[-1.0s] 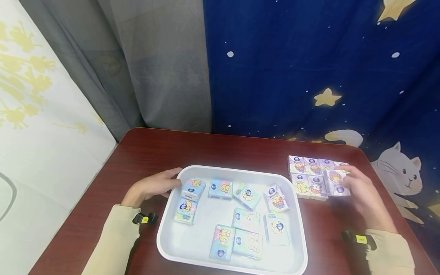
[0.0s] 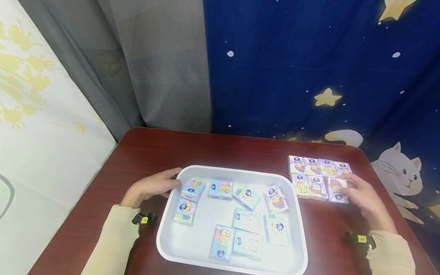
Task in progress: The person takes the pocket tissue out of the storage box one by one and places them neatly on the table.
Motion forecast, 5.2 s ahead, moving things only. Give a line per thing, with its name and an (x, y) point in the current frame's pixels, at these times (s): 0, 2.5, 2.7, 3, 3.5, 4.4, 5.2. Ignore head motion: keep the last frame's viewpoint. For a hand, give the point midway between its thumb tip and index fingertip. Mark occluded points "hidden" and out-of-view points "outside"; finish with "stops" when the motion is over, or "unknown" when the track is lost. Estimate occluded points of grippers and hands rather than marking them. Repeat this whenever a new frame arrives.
right hand: (340, 184) (345, 192) (343, 191) (341, 187) (342, 184) (336, 176) (274, 188)

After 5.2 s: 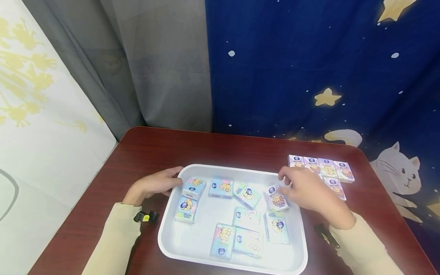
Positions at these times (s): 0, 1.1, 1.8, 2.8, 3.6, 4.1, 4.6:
purple pocket tissue pack: (276, 199) hidden hidden (282, 190) (308, 187) (338, 186) (353, 188)
right hand: (275, 187) (264, 200) (268, 200) (277, 193) (306, 183) (333, 178) (354, 187)

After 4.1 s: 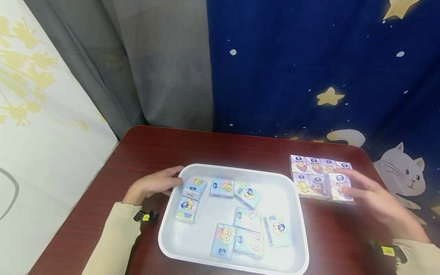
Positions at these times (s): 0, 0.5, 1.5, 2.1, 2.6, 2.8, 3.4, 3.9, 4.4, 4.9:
purple pocket tissue pack: (340, 187) (356, 189) stops
right hand: (335, 179) (356, 187) (360, 189) (358, 190) (359, 190) (359, 186) (308, 178) (263, 196) (245, 217) (241, 220)

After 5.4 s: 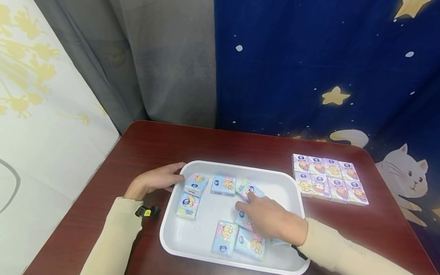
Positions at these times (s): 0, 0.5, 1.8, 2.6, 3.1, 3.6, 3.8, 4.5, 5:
blue pocket tissue pack with white cartoon: (247, 218) (247, 222) (285, 206) (315, 206) (313, 212) (311, 211) (310, 211) (309, 208) (310, 207)
right hand: (242, 219) (242, 218) (279, 196) (315, 198) (313, 206) (308, 207) (309, 206) (310, 204) (311, 203)

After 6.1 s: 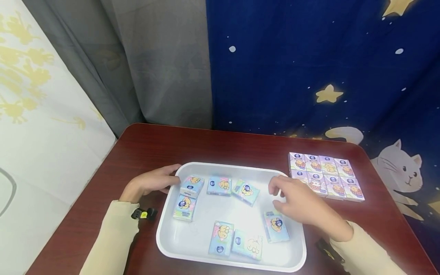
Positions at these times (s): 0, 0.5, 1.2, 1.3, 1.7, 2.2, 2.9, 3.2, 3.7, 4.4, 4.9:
blue pocket tissue pack with yellow cartoon: (276, 226) (276, 226) (274, 228) (273, 229) (278, 232) (280, 233) (274, 210) (277, 208) (287, 207) (310, 208) (326, 211)
right hand: (268, 201) (264, 228) (263, 226) (262, 226) (264, 224) (275, 231) (263, 207) (267, 204) (280, 200) (309, 200) (328, 206)

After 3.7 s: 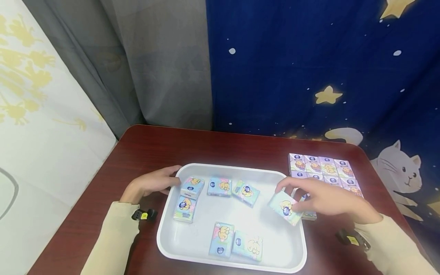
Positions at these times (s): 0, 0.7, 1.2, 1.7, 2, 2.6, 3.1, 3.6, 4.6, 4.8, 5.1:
blue pocket tissue pack with yellow cartoon: (287, 208) (310, 208) (326, 212) (327, 211) (326, 210) (324, 209) (323, 208) (323, 208) (323, 204) stops
right hand: (280, 201) (309, 201) (328, 207) (331, 209) (326, 208) (327, 207) (326, 208) (327, 209) (279, 211) (261, 228) (249, 238)

